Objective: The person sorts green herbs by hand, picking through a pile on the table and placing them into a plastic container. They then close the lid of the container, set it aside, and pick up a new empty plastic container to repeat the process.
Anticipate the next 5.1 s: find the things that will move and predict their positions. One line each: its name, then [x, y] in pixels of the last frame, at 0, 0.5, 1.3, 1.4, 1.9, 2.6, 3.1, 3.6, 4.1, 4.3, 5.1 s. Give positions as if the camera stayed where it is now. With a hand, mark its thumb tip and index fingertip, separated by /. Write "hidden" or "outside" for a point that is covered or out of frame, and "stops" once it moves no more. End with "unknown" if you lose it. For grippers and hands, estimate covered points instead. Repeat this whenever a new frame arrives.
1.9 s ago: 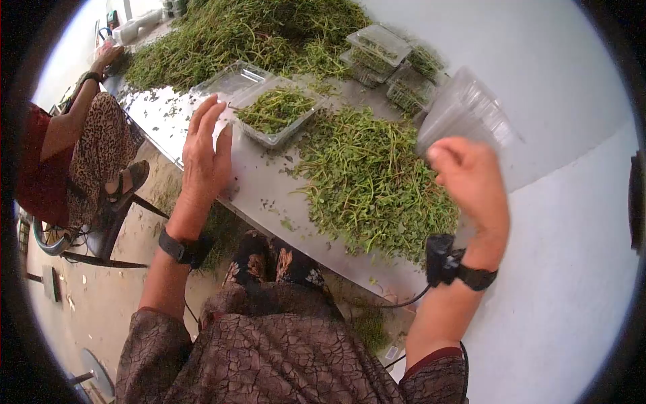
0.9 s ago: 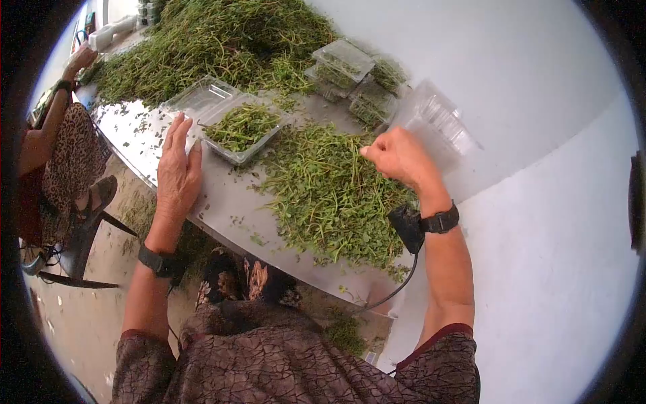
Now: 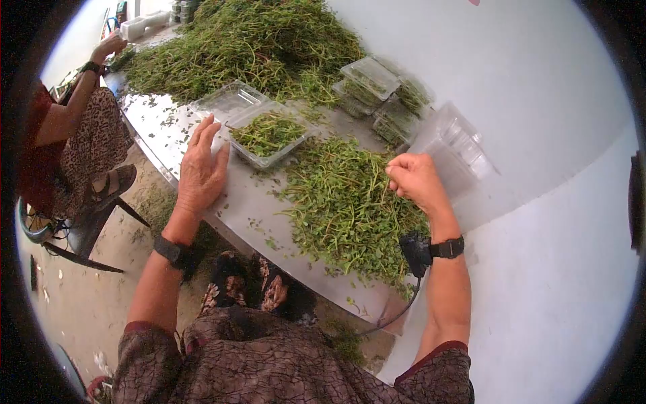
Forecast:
clear plastic clamshell container with herbs: [264, 133] [264, 133] [264, 133] [264, 133] [264, 133] [264, 133] [264, 133] [267, 151] stops
green herb sprig: [387, 186] [370, 182] [369, 175] [357, 165] [293, 126] [288, 133] hidden hidden hidden hidden hidden
right hand: [388, 167]/[388, 178] [374, 176]/[382, 184] [378, 154]/[376, 162] [368, 140]/[365, 149] [299, 108]/[296, 114] [305, 139]/[295, 128] [307, 151]/[297, 137] [305, 169]/[298, 162] [292, 161]/[282, 143] [295, 163]/[289, 149] [290, 153]/[284, 136]

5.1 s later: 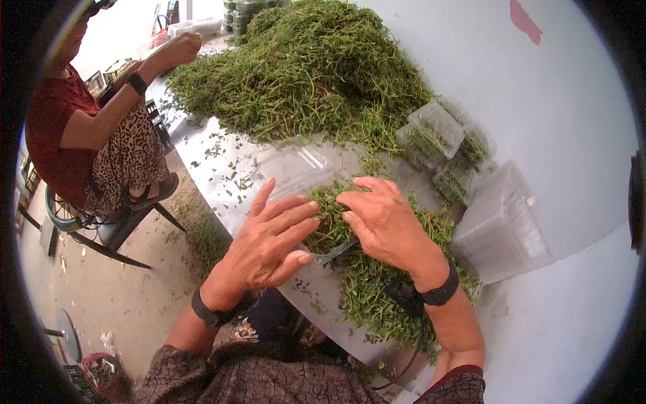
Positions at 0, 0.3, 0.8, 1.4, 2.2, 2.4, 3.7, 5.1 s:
left hand: [312, 255]/[314, 222] [307, 248]/[311, 218] [274, 237]/[283, 208] [276, 234]/[271, 197] [276, 234]/[271, 197] [264, 234]/[264, 194] [303, 253]/[319, 241] [384, 297]/[395, 294]
right hand: [349, 217]/[344, 197] [348, 208]/[346, 188] [366, 199]/[363, 183] [371, 233]/[370, 224] [357, 240]/[365, 233] [385, 256]/[389, 240] [420, 356]/[427, 340] [405, 370]/[411, 359]

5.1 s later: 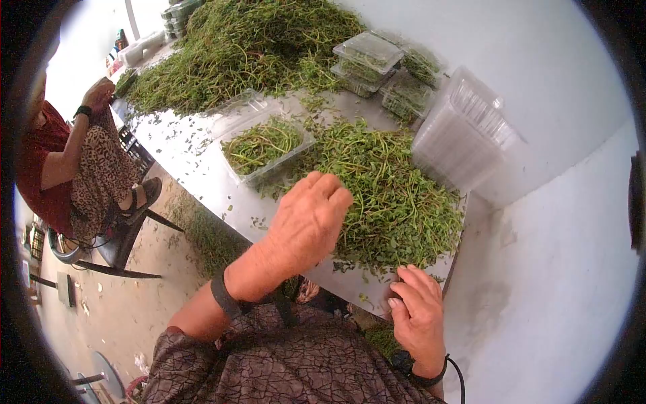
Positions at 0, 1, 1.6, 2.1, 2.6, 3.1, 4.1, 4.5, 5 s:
left hand: [337, 216]/[347, 209] [239, 138]/[243, 128] [207, 156]/[213, 139] [204, 159]/[209, 140] [368, 400]/[419, 381] outside/[469, 379] [213, 172]/[219, 153] [221, 160]/[223, 145] [214, 160]/[218, 144]
right hand: [394, 302]/[396, 287] [397, 297]/[396, 286] [448, 236]/[448, 216] [621, 261]/[621, 243] [458, 215]/[465, 201] [353, 235]/[359, 228] [382, 149]/[397, 153] [393, 142]/[398, 140] [393, 143]/[397, 142]

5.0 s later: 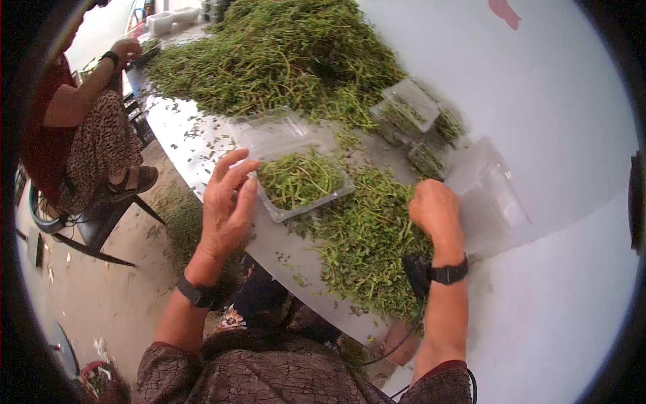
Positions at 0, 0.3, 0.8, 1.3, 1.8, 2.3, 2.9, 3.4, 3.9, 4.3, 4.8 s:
green herb sprig: hidden [403, 173] [324, 151] hidden hidden hidden hidden hidden hidden hidden hidden
right hand: [418, 201]/[420, 200] [414, 176]/[414, 177] [335, 150]/[337, 148] [334, 163]/[329, 153] [319, 178]/[316, 165] [338, 182]/[331, 169] [344, 190]/[331, 178] [329, 179]/[309, 160] [352, 167]/[335, 149] [392, 210]/[388, 203] [398, 207]/[398, 206]

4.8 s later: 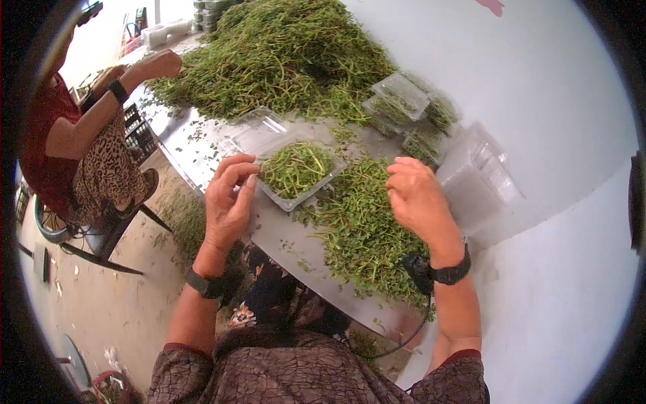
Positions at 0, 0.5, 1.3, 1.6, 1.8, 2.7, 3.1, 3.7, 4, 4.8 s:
green herb sprig: hidden hidden hidden hidden hidden [332, 158] [306, 152] hidden hidden hidden
right hand: [393, 191]/[393, 190] [320, 167]/[321, 164] [380, 196]/[378, 187] [395, 206]/[388, 197] [387, 205]/[381, 199] [345, 158]/[343, 159] [314, 151]/[315, 142] [403, 216]/[401, 207] [418, 226]/[411, 217] [404, 207]/[405, 204]

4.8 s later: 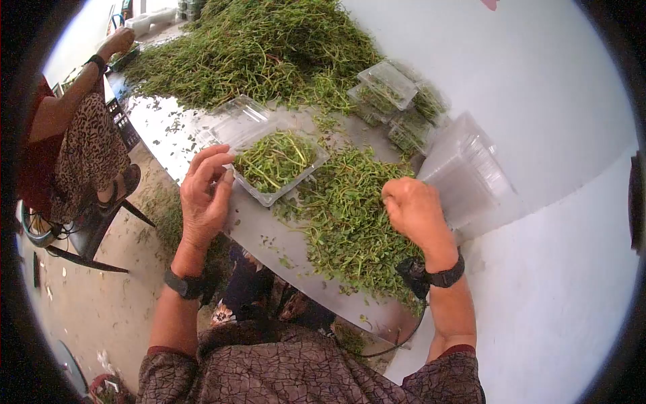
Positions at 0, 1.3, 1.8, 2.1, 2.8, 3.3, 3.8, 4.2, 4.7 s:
green herb sprig: [384, 200] [325, 152] [302, 155] hidden hidden hidden hidden hidden hidden
green herb sprig: hidden hidden hidden hidden hidden hidden [298, 229] [306, 213] [327, 197]
right hand: [390, 200]/[391, 196] [335, 153]/[339, 156] [313, 156]/[314, 146] [354, 196]/[349, 184] [380, 265]/[374, 253] [369, 232]/[374, 232] [317, 232]/[322, 223] [318, 230]/[321, 226] [349, 192]/[345, 187]

